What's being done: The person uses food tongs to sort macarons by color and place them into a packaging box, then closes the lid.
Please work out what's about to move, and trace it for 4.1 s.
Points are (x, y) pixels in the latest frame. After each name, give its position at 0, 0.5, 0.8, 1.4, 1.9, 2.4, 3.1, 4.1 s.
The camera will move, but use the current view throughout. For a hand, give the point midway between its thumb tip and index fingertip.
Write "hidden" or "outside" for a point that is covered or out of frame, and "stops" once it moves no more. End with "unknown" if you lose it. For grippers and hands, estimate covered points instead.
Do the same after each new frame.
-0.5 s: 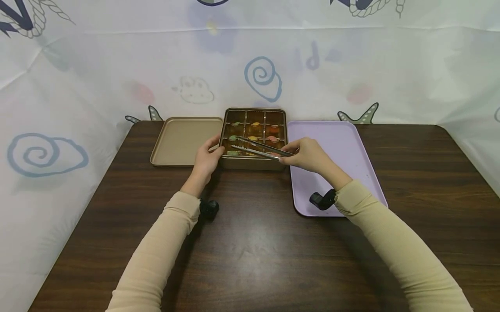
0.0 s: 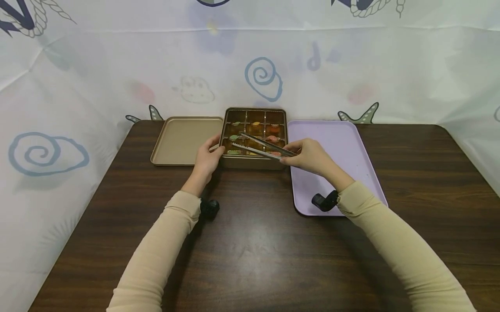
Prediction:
metal food tongs: (276, 151) (303, 146) (335, 142) (389, 149) (404, 157) (409, 165) (406, 170) (405, 172)
right hand: (276, 155) (300, 148) (329, 143) (383, 147) (400, 154) (406, 161) (403, 167) (402, 169)

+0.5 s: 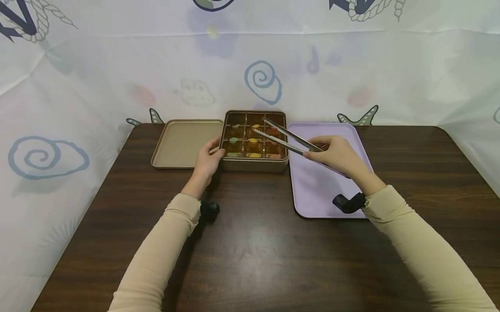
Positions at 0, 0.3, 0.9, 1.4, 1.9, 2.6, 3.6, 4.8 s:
metal food tongs: (302, 148) (334, 144) (388, 151) (404, 159) (408, 167) (405, 172) stops
right hand: (299, 151) (329, 146) (382, 149) (400, 156) (405, 163) (402, 169) stops

